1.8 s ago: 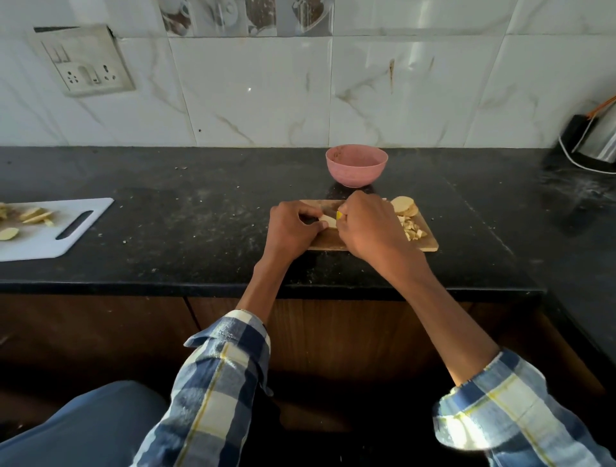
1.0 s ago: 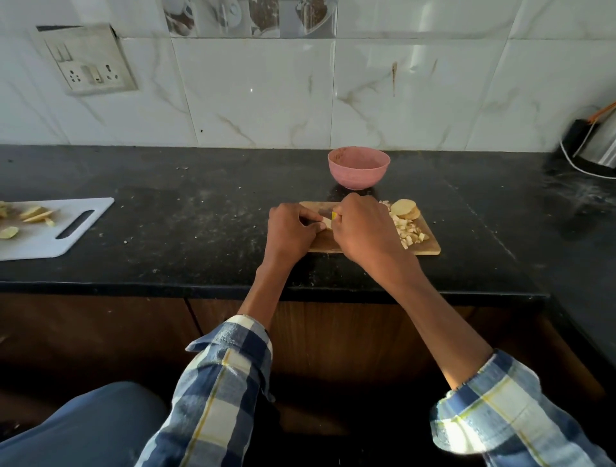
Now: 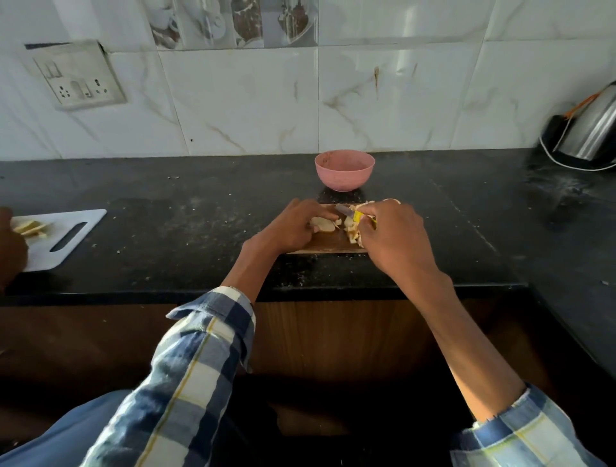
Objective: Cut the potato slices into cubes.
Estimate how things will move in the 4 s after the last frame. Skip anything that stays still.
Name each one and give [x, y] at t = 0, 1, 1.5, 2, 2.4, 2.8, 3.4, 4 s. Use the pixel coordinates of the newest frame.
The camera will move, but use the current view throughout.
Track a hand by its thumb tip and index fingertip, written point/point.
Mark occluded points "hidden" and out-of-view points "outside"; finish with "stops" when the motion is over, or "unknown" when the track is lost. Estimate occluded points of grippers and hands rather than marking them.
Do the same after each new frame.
yellow-handled knife: [354, 215] [348, 220] [355, 216] [354, 225] [350, 223] [352, 219] [347, 225] [352, 231]
left hand: [311, 230]/[334, 219] [336, 237]/[330, 217] [332, 235]/[333, 222] [333, 233]/[330, 223] [330, 233]/[326, 226] [333, 232]/[323, 219] [327, 231]/[325, 214] [329, 226]/[329, 221]
right hand: [360, 214]/[360, 207] [359, 219]/[362, 204] [369, 217]/[371, 203] [366, 225]/[368, 221] [359, 224]/[362, 215] [357, 220]/[361, 212] [350, 225]/[353, 225] [356, 230]/[364, 228]

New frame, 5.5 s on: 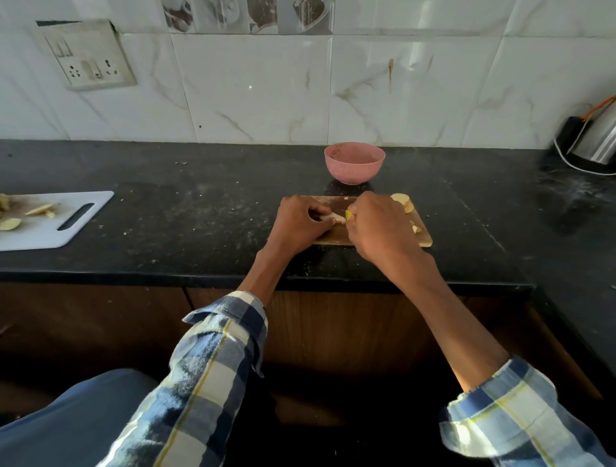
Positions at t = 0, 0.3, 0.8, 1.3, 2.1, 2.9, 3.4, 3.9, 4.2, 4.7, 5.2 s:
yellow-handled knife: [347, 215] [360, 225] [340, 209] [356, 229] [344, 225] [340, 222] [339, 214] [333, 226] [331, 236] [337, 240] [384, 165]
left hand: [330, 221]/[332, 216] [332, 221]/[332, 213] [328, 220]/[332, 218] [330, 221]/[330, 217] [325, 219]/[328, 217] [320, 218]/[324, 217] [317, 218]/[321, 208] [319, 218]/[321, 210] [316, 218]/[322, 212] [319, 215]/[325, 212] [332, 203]/[335, 198]
right hand: [349, 218]/[355, 210] [365, 224]/[368, 214] [343, 210]/[347, 216] [361, 230]/[364, 222] [347, 226]/[352, 220] [341, 224]/[347, 217] [346, 212]/[348, 226] [333, 231]/[334, 224] [330, 247]/[330, 225] [337, 258]/[339, 233] [398, 179]/[391, 176]

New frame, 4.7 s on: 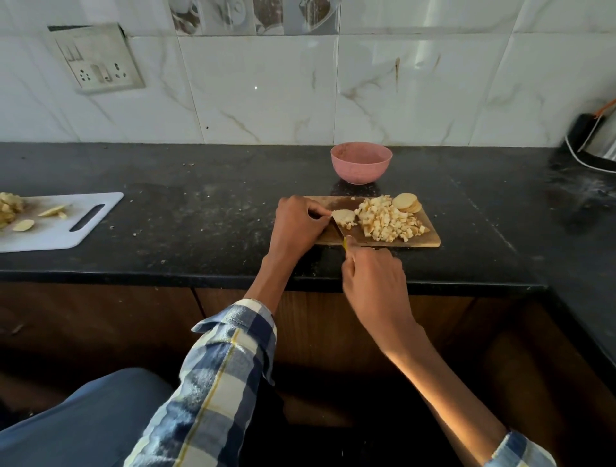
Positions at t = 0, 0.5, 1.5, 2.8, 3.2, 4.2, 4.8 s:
yellow-handled knife: [345, 240] [391, 164] [405, 168] [418, 168] [426, 162] [360, 187] [351, 208]
round potato slice: [405, 200] [405, 200] [405, 200] [409, 192] [407, 187] [332, 213] [332, 213]
left hand: [326, 216]/[331, 213] [339, 203]/[342, 198] [381, 188]/[381, 208] [420, 202]/[408, 185] [412, 193]/[406, 178] [335, 220]/[338, 205] [337, 219]/[331, 208]
right hand: [344, 258]/[346, 233] [406, 179]/[399, 175] [421, 186]/[413, 193] [429, 185]/[421, 194] [434, 183]/[422, 191] [372, 187]/[379, 200] [354, 207]/[360, 210]

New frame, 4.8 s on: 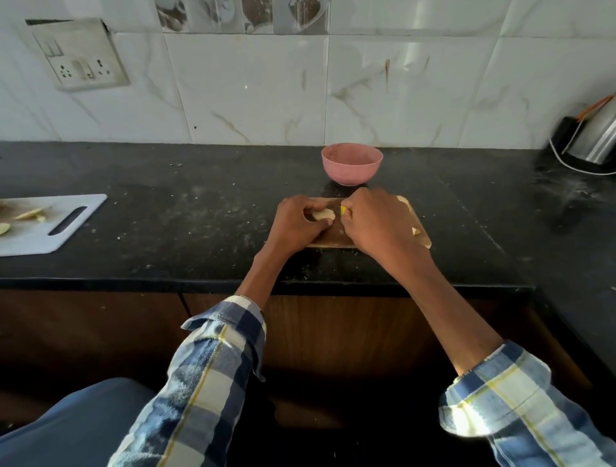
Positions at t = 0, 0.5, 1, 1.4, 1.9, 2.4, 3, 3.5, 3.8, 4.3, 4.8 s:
yellow-handled knife: [343, 210] [351, 226] [338, 210] [346, 225] [337, 209] [343, 229] [336, 208] [343, 229] [332, 212] [333, 227] [348, 196]
left hand: [328, 221]/[322, 210] [328, 221]/[324, 210] [324, 221]/[320, 211] [325, 221]/[321, 211] [323, 224]/[321, 213] [322, 223]/[320, 212] [321, 223]/[318, 214] [321, 224]/[317, 215] [314, 222]/[317, 216] [312, 222]/[316, 219] [329, 220]/[328, 208]
right hand: [345, 209]/[352, 213] [354, 226]/[360, 223] [339, 212]/[344, 211] [351, 225]/[358, 216] [339, 211]/[343, 213] [347, 228]/[354, 217] [340, 209]/[344, 218] [344, 229]/[348, 222] [336, 215]/[342, 222] [335, 230]/[341, 217] [357, 202]/[360, 187]

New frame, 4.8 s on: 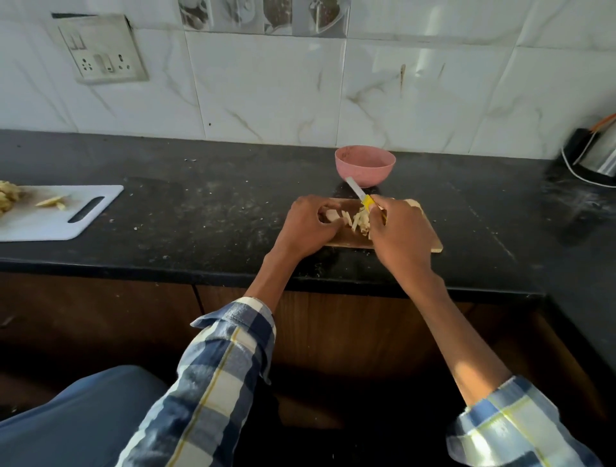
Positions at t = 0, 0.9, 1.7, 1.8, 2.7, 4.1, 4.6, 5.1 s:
yellow-handled knife: [363, 196] [369, 195] [367, 196] [367, 193] [350, 193] stops
left hand: [342, 220]/[341, 208] [360, 227]/[349, 228] [337, 216]/[342, 214] [332, 219]/[345, 213] [327, 222]/[351, 210] [336, 223]/[335, 207] [334, 223]/[336, 206] [334, 222]/[330, 208]
right hand: [372, 202]/[375, 188] [379, 210]/[378, 207] [376, 210]/[377, 204] [377, 209]/[377, 204] [361, 201]/[359, 205] stops

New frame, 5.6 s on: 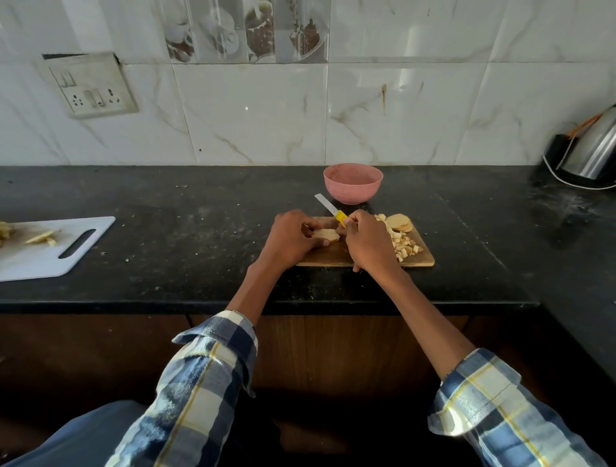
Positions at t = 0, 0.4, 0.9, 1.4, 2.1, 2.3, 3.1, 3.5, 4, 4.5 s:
yellow-handled knife: [336, 212] [347, 212] [350, 235] [345, 240] [346, 238] [353, 247] [356, 244] [346, 228] [353, 246] [339, 236]
left hand: [327, 241]/[323, 227] [329, 241]/[328, 228] [334, 238]/[332, 230] [333, 236]/[329, 241] [328, 238]/[330, 230] [330, 238]/[331, 228] [329, 239]/[330, 229] [326, 239]/[329, 230] [327, 239]/[328, 231] [322, 239]/[326, 236]
right hand: [348, 219]/[345, 224] [357, 220]/[360, 217] [354, 235]/[358, 236] [350, 259]/[353, 247] [346, 241]/[351, 240] [354, 250]/[360, 246] [355, 243]/[365, 238] [348, 231]/[352, 228] [352, 245]/[361, 241] [341, 239]/[349, 233]

